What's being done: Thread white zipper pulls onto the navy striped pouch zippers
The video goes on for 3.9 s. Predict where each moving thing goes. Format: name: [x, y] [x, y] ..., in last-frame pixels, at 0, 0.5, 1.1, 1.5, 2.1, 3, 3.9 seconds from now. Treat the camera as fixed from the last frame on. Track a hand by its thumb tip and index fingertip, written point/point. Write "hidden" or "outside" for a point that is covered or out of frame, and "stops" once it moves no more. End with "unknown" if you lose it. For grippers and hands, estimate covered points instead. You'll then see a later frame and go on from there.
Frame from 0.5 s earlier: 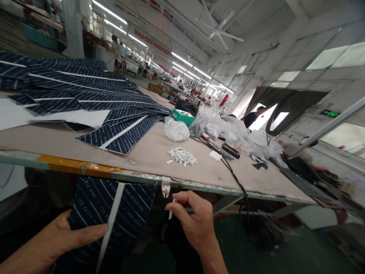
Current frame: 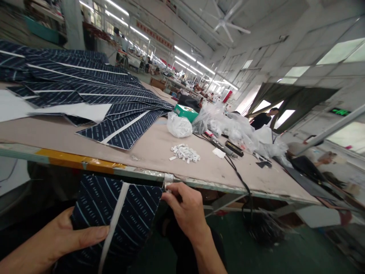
navy striped zipper pouch panel: hidden [155, 237] [153, 235] [156, 226] [154, 225] [156, 219] [159, 218]
right hand: [163, 192]/[165, 193] [165, 226]/[165, 208] [171, 229]/[161, 229] [164, 224]/[165, 228] [176, 199]/[176, 222] [175, 194]/[174, 214] [174, 189]/[167, 201]

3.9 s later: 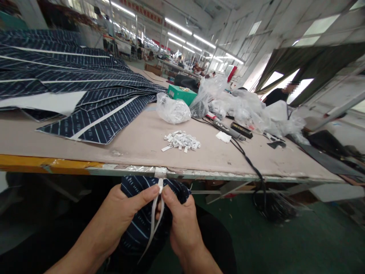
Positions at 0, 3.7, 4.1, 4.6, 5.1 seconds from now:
navy striped zipper pouch panel: [103, 118] [102, 217] [105, 218] [150, 243] [145, 239]
white zipper pull: hidden [157, 195] [159, 187] stops
left hand: [163, 186]/[159, 198] [85, 222]/[78, 209] [88, 227]/[88, 223] [149, 243]/[150, 234] [158, 217]/[150, 225]
right hand: [164, 187]/[159, 200] [159, 200]/[154, 197] [159, 191]/[157, 183] [150, 229]/[152, 218] [163, 241]/[149, 243]

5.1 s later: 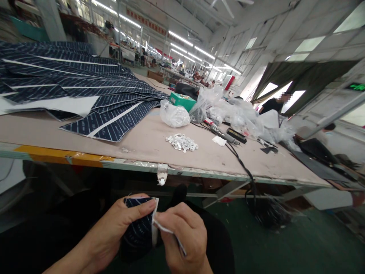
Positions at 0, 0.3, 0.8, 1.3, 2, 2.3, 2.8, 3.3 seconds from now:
navy striped zipper pouch panel: [147, 225] [149, 213] [143, 216] [145, 215] [147, 211] [149, 209] stops
left hand: [160, 201]/[152, 211] [155, 199]/[153, 209] [156, 187]/[141, 206] [157, 187]/[147, 204] [160, 185]/[148, 204] [160, 183]/[149, 203] [158, 185]/[148, 203] [162, 186]/[157, 186]
right hand: [164, 221]/[153, 220] [158, 215]/[159, 221] [170, 190]/[172, 210] [167, 189]/[169, 203] [166, 186]/[167, 195] [165, 186]/[168, 195] [165, 186]/[171, 197] [165, 188]/[165, 194]

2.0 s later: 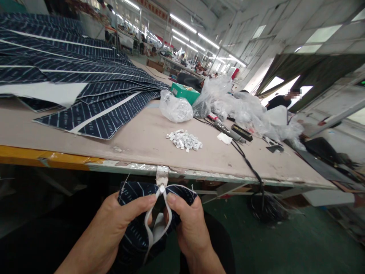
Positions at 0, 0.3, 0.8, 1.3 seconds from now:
left hand: [160, 194]/[146, 217] [159, 193]/[147, 216] [158, 194]/[146, 215] [162, 198]/[156, 193]

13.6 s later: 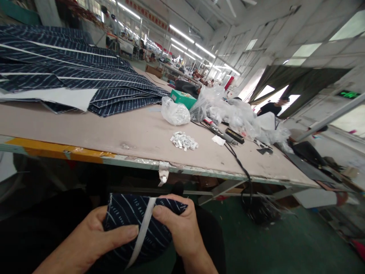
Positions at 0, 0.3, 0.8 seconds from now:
navy striped zipper pouch panel: [143, 228] [150, 224] [156, 209]
left hand: [146, 223]/[146, 212] [160, 202]/[153, 212] [161, 200]/[157, 205]
right hand: [148, 212]/[150, 209] [158, 212]/[153, 210] [161, 212]/[164, 209]

